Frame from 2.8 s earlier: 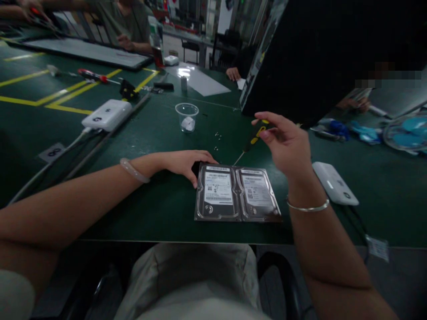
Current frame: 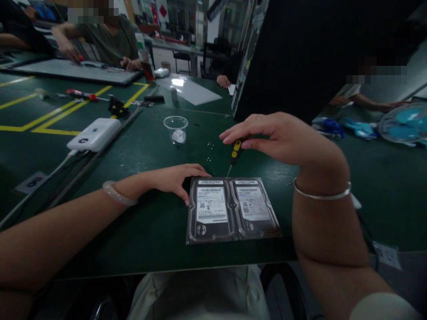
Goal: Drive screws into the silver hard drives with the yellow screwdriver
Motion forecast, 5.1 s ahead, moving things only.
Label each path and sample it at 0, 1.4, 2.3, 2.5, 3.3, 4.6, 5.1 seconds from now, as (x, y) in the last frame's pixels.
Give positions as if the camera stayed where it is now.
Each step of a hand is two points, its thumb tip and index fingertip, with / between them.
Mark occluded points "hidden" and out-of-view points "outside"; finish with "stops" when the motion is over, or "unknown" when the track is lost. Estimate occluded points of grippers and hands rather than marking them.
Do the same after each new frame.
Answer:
yellow and black screwdriver: (234, 157) (237, 151) (238, 154) (240, 155) (243, 153) (242, 154) (240, 154)
left hand: (192, 207)/(214, 178) (219, 186)/(226, 180) (214, 185)/(224, 179) stops
right hand: (242, 145)/(222, 143) (238, 137)/(225, 127) (236, 125)/(236, 140) (246, 134)/(238, 140) (248, 130)/(241, 136) (244, 135)/(235, 129) (236, 137)/(242, 140)

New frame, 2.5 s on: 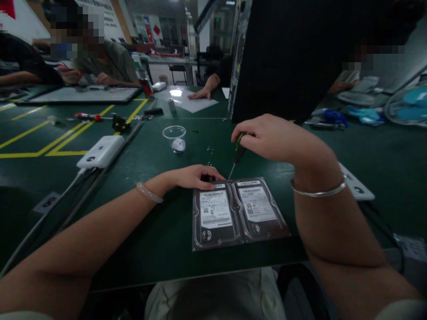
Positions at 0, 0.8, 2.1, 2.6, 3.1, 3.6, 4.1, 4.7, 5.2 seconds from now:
right hand: (240, 137)/(234, 143) (241, 132)/(236, 139) (238, 137)/(229, 133) (231, 141)/(238, 143) (228, 141)/(245, 143) (228, 146)/(238, 147) (237, 153)/(222, 145) (229, 145)/(216, 135) (226, 140)/(225, 133)

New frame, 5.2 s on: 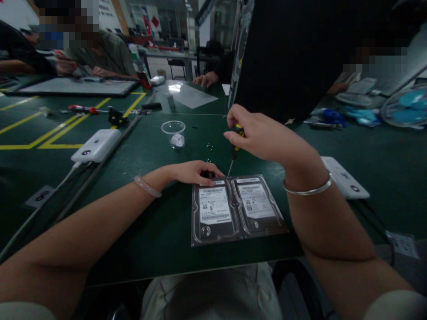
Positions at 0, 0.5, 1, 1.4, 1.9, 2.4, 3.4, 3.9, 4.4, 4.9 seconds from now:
right hand: (227, 136)/(226, 129) (238, 144)/(219, 137) (227, 131)/(220, 132) (244, 132)/(224, 142) (224, 129)/(241, 138) (233, 143)/(217, 139) unknown

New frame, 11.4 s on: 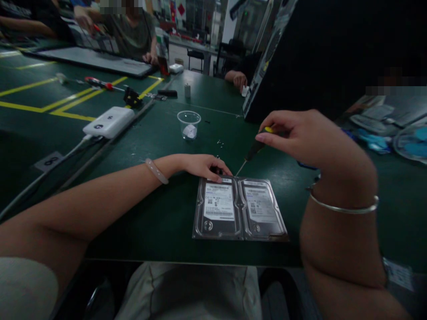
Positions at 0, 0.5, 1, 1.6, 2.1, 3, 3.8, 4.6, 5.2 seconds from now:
right hand: (257, 138)/(259, 138) (250, 129)/(268, 142) (261, 137)/(246, 126) (271, 137)/(253, 134) (254, 137)/(253, 142) (253, 141)/(245, 143) (250, 128)/(277, 146) (238, 136)/(250, 147) (258, 143)/(251, 124)

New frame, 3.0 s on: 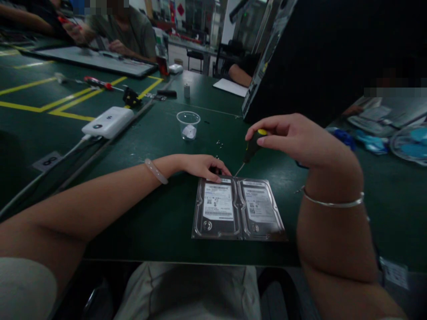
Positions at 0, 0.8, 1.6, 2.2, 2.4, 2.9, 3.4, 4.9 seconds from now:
right hand: (252, 141)/(244, 143) (248, 129)/(275, 146) (237, 136)/(248, 147) (257, 144)/(249, 124) (264, 144)/(247, 133) (249, 145)/(249, 139) (239, 133)/(269, 141) (256, 136)/(237, 138)

